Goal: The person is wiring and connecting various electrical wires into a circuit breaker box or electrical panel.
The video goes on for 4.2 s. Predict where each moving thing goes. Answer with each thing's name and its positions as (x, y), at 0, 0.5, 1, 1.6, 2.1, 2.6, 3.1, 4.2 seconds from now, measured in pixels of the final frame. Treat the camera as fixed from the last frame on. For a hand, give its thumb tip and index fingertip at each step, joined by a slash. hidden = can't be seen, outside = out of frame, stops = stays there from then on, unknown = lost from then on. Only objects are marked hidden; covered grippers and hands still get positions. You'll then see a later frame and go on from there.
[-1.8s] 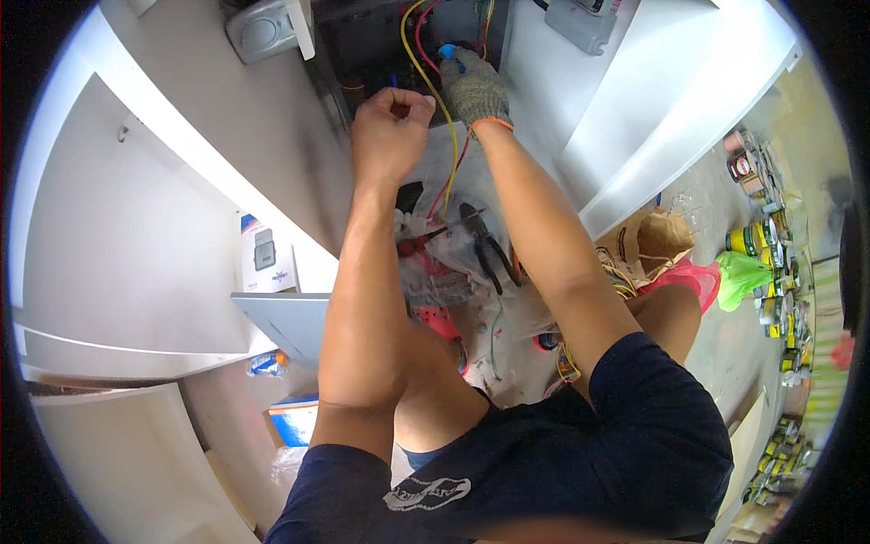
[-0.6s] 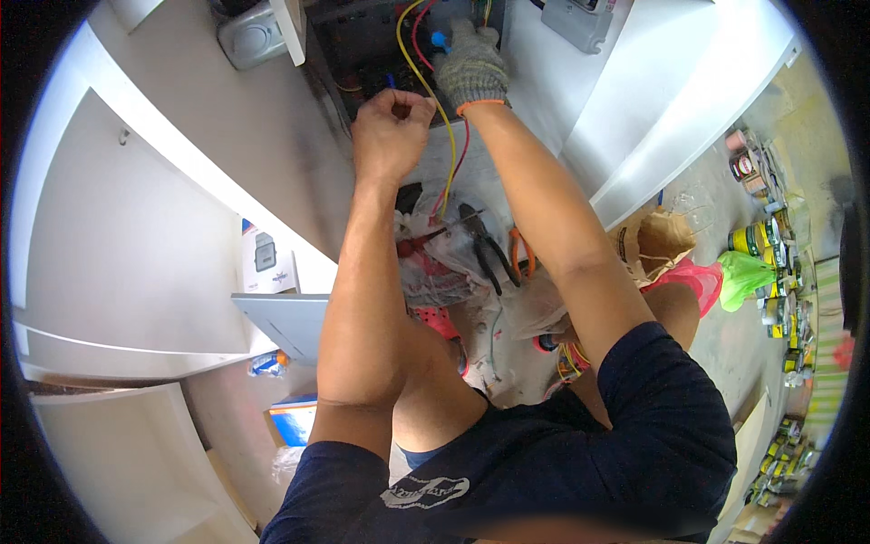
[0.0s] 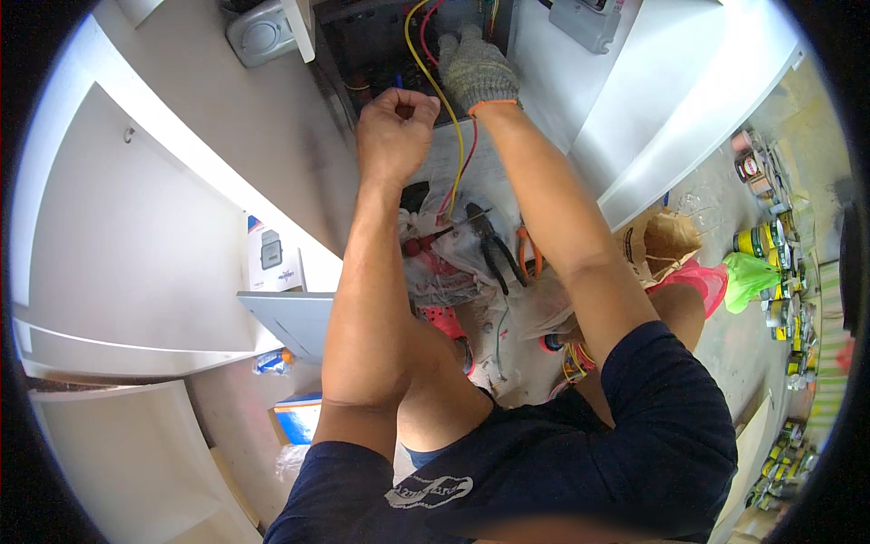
blue-handled screwdriver: hidden hidden (448, 41) (451, 37) (450, 39) (465, 249) (446, 278) (446, 278)
thick yellow wire: (439, 92) (439, 92) (439, 92) (439, 92) (439, 92) (439, 92) (430, 83) (380, 82)
left hand: (432, 100)/(424, 108) (432, 100)/(423, 108) (430, 101)/(422, 109) (440, 96)/(432, 103) (441, 99)/(433, 105) (432, 99)/(424, 105) (425, 96)/(427, 102) (379, 79)/(372, 83)
right hand: (448, 51)/(464, 29) (446, 45)/(462, 36) (455, 54)/(467, 31) (452, 46)/(456, 44) (450, 51)/(457, 49) (463, 243)/(473, 239) (450, 144)/(460, 127) (426, 93)/(417, 82)

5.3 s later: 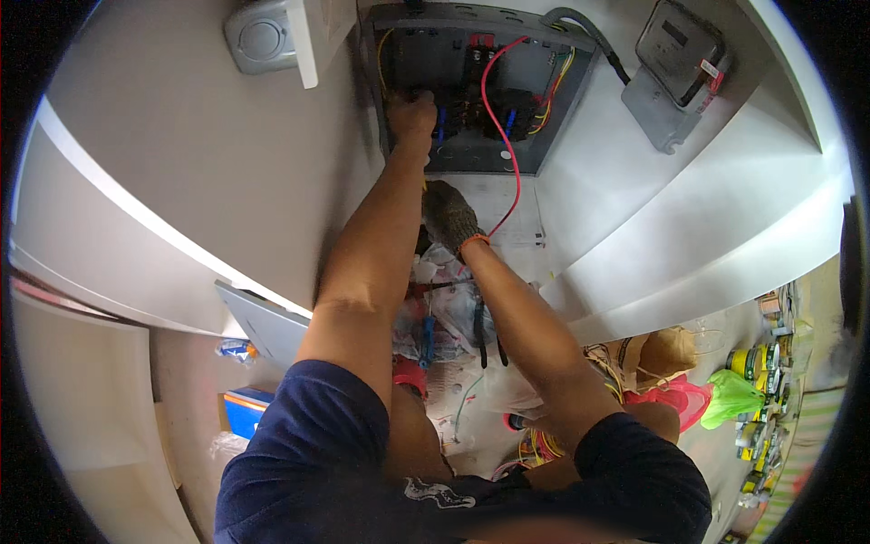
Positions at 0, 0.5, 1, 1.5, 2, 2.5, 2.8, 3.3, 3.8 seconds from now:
thick yellow wire: (389, 95) (390, 109) (388, 100) (401, 128) (446, 160) (384, 109) (427, 142) (427, 152) (400, 126)
thick red wire: (507, 143) (507, 143) (507, 143) (507, 143) (507, 143) (570, 136) (553, 136) (544, 94) (547, 155)
left hand: (426, 91)/(413, 87) (452, 59)/(422, 23) (450, 65)/(422, 29) (477, 56)/(462, 40) (496, 47)/(487, 51) (484, 25)/(473, 25) (486, 28)/(472, 28) (484, 33)/(475, 39) (494, 46)/(486, 44)
right hand: (423, 197)/(424, 191) (403, 210)/(405, 203) (393, 213)/(395, 198) (437, 231)/(437, 223) (515, 156)/(534, 143) (552, 143)/(549, 152) (537, 139)/(551, 136) (538, 96)/(542, 106) (565, 92)/(573, 85)

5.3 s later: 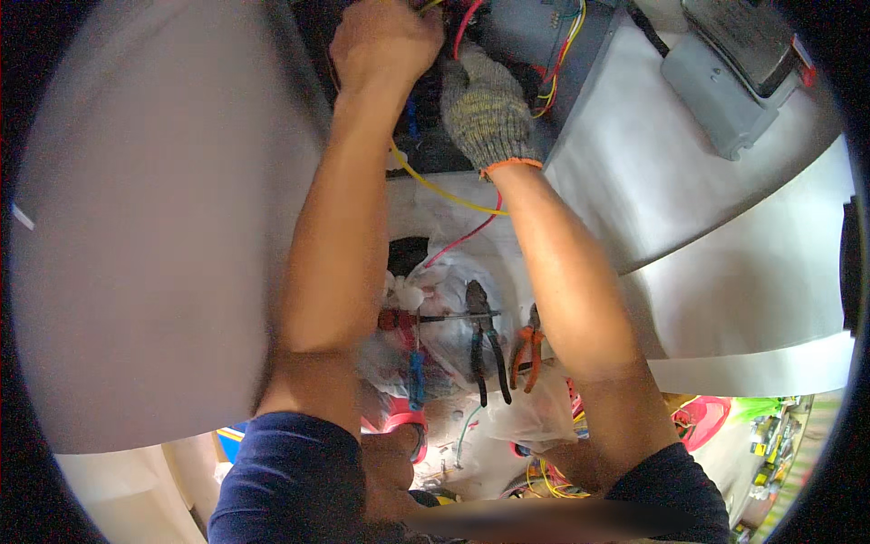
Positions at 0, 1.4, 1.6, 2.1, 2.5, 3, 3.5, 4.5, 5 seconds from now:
thick yellow wire: (401, 160) (488, 100) (508, 115) (499, 82) stops
thick red wire: (458, 54) (432, 137) (389, 102) (403, 96) (414, 92) (406, 65) (456, 28) (506, 153) (459, 138)
left hand: (441, 22)/(425, 9) (451, 17)/(464, 24) outside outside outside outside (385, 2)/(391, 2) outside outside
right hand: (447, 67)/(451, 54) (488, 159)/(489, 107) (525, 177)/(523, 129) (374, 146)/(377, 108) (410, 118)/(416, 104) (402, 84)/(410, 75) (453, 40)/(464, 40) (497, 41)/(508, 24) (458, 41)/(466, 23)

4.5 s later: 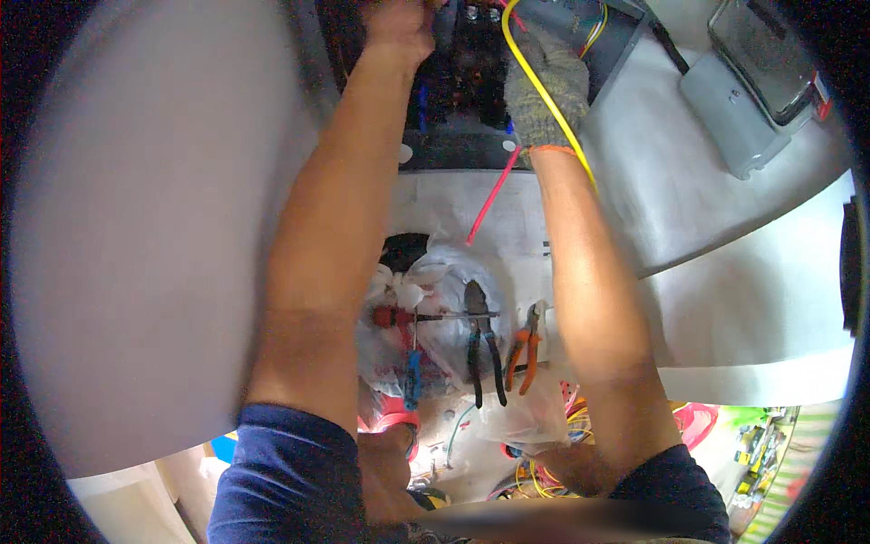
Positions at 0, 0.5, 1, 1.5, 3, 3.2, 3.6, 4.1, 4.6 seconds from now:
thick red wire: (517, 155) (471, 137) (454, 123) (468, 128) (472, 28) (473, 29) (478, 23) (476, 35) (541, 179)
left hand: outside outside outside outside outside (476, 2)/outside (474, 3)/outside (468, 34)/(488, 13) (474, 63)/(481, 59)
right hand: (518, 44)/(529, 28) (479, 40)/(488, 23) (459, 36)/(467, 17) (468, 33)/(472, 15) (466, 63)/(460, 41) (466, 61)/(460, 40) (468, 59)/(459, 38) (477, 66)/(466, 43) (490, 105)/(480, 86)

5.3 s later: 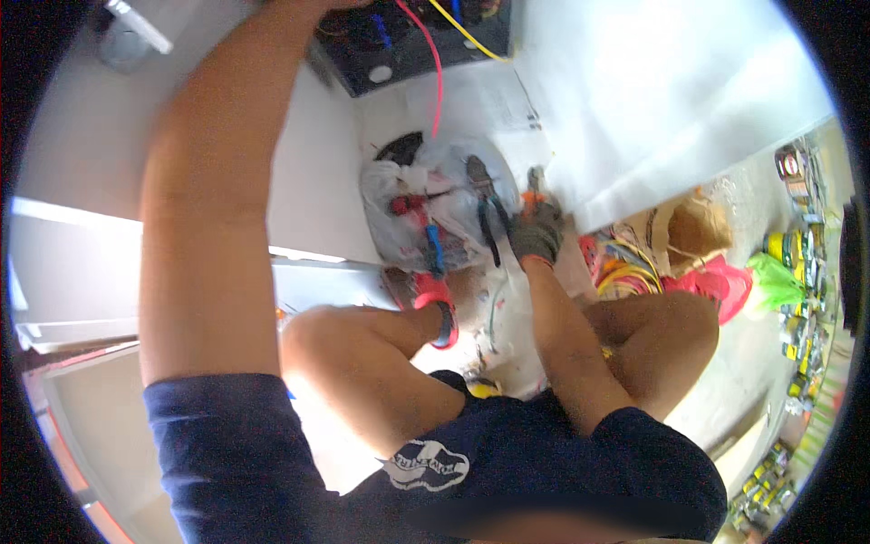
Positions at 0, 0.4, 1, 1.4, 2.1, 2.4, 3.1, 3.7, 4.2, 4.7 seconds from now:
thick red wire: (432, 48) (419, 20) (414, 23) (411, 19) (413, 21) (405, 15) (405, 15) (409, 17) outside outside
orange-handled cutting pliers: (533, 200) (470, 189) (366, 41) (368, 35) (374, 35) (382, 29) (393, 23) (385, 32) (383, 35) (402, 41)
left hand: outside outside outside outside outside (395, 52)/(366, 38) (389, 61)/(370, 36) outside/(392, 5) (409, 0)/(407, 2) (412, 3)/(414, 2)
right hand: (524, 202)/(530, 198) (458, 196)/(453, 197) (346, 72)/(344, 44) (342, 51)/(341, 41) (344, 47)/(339, 37) (334, 48)/(315, 32) (315, 58)/(330, 31) (335, 69)/(344, 57) (383, 37)/(381, 36) (367, 82)/(368, 81)

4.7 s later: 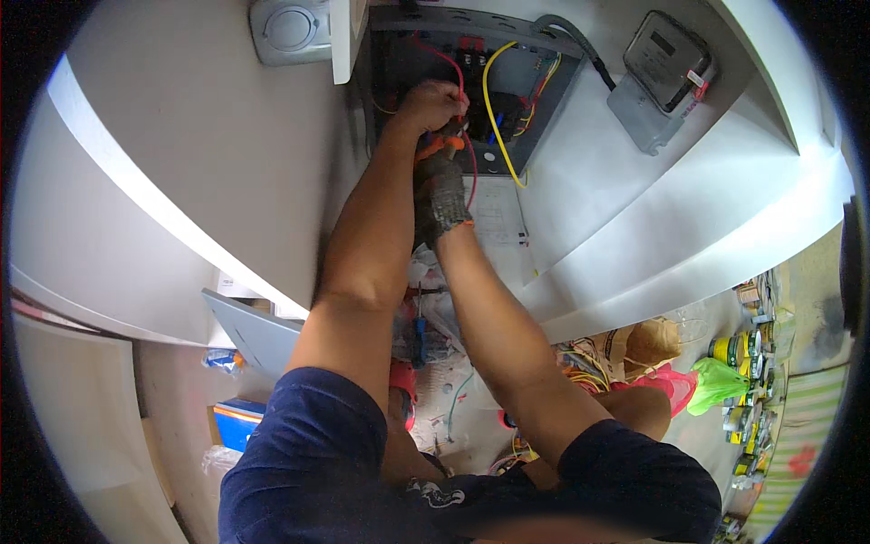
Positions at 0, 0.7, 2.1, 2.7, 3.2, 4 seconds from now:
thick red wire: (462, 98) (472, 82) (466, 67) (463, 78) (461, 88) hidden
orange-handled cutting pliers: (446, 143) (428, 219) (540, 306) (497, 297) (508, 203) (503, 302)
left hand: (462, 108)/(463, 106) (483, 98)/(480, 96) (480, 305)/(468, 294) (473, 89)/(477, 102) (463, 74)/(469, 78) (472, 84)/(481, 85)
right hand: (401, 169)/(400, 168) (395, 266)/(400, 259) (526, 329)/(525, 316) (495, 312)/(501, 314) (512, 248)/(511, 222) (483, 323)/(487, 301)

